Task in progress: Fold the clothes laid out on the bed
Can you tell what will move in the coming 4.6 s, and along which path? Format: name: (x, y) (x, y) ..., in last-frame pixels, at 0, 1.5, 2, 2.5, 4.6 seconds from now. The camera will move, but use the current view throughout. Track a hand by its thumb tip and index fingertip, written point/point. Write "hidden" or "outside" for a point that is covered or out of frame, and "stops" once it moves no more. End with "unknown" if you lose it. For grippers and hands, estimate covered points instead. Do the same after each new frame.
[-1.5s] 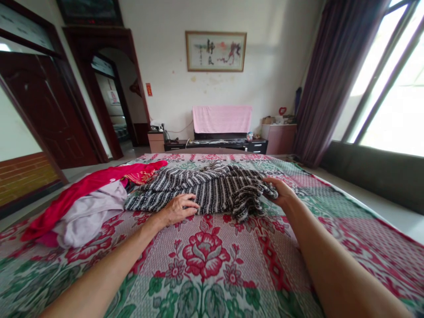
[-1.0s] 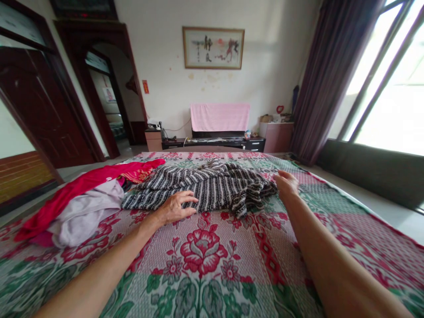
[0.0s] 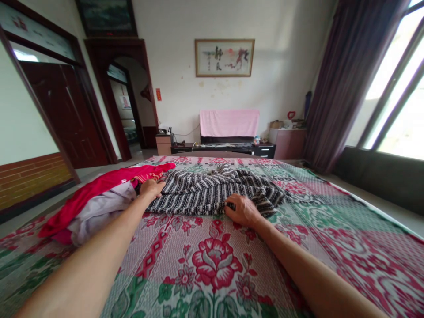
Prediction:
left hand: (165, 184)/(159, 188) (180, 173)/(182, 167) (169, 196)/(165, 190) (150, 196)/(154, 190) (195, 208)/(195, 198)

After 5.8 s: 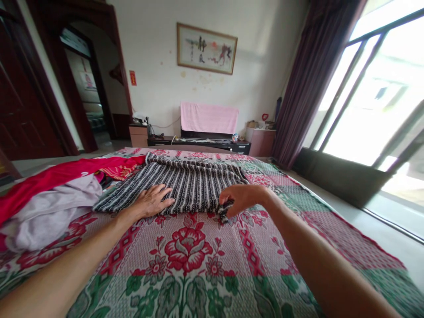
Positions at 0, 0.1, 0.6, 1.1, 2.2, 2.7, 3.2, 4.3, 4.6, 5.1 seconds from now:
left hand: (171, 200)/(171, 190) (171, 200)/(171, 190) (171, 200)/(171, 190) (181, 200)/(184, 195) (212, 211)/(213, 203) (203, 195)/(204, 201) (202, 198)/(198, 205) (203, 200)/(200, 205) (201, 202)/(205, 201) (203, 211)/(203, 207)
right hand: (230, 216)/(222, 207) (231, 220)/(219, 207) (234, 200)/(226, 202) (241, 200)/(239, 201) (222, 201)/(219, 204) (233, 204)/(222, 191) (220, 214)/(219, 211) (226, 210)/(224, 214) (209, 223)/(216, 215) (230, 212)/(228, 213)

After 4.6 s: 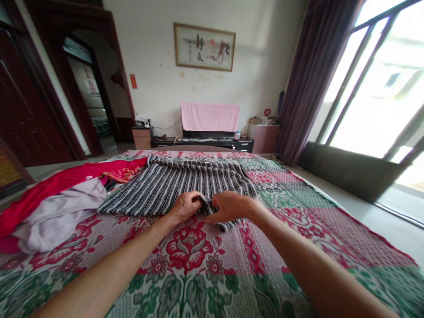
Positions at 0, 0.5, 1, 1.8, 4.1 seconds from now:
left hand: (201, 201)/(205, 200) (203, 210)/(204, 206) (162, 217)/(165, 206) (120, 185)/(125, 182) unknown
right hand: (209, 222)/(216, 213) (229, 210)/(229, 211) (242, 209)/(236, 212) (246, 178)/(238, 177) (244, 183)/(247, 191)

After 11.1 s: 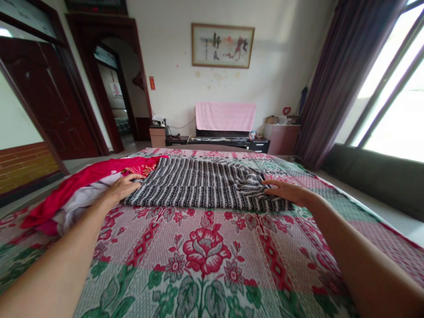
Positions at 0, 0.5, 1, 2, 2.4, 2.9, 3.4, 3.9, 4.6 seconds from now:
left hand: (142, 184)/(143, 179) (140, 186)/(144, 184) (167, 186)/(168, 185) (171, 189)/(172, 189) stops
right hand: (264, 192)/(258, 185) (267, 195)/(264, 193) (276, 188)/(281, 194) (272, 195)/(274, 197) (247, 190)/(243, 186) (240, 196)/(243, 184) (249, 189)/(244, 186) (238, 196)/(233, 188) (247, 193)/(250, 188)

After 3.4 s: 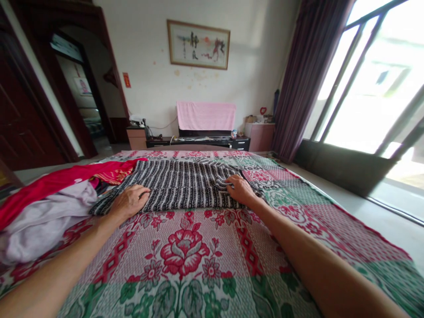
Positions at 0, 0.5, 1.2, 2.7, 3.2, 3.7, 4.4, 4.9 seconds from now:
left hand: (148, 194)/(150, 193) (148, 194)/(150, 193) (148, 194)/(150, 193) (145, 194)/(146, 186) (141, 200)/(142, 196) (117, 212)/(139, 199) (123, 202)/(138, 192) (114, 209)/(120, 214)
right hand: (228, 185)/(223, 183) (218, 194)/(213, 186) (227, 190)/(230, 185) (217, 194)/(215, 186) (221, 192)/(219, 186) (232, 209)/(221, 193) (235, 196)/(221, 189) (244, 198)/(235, 207)

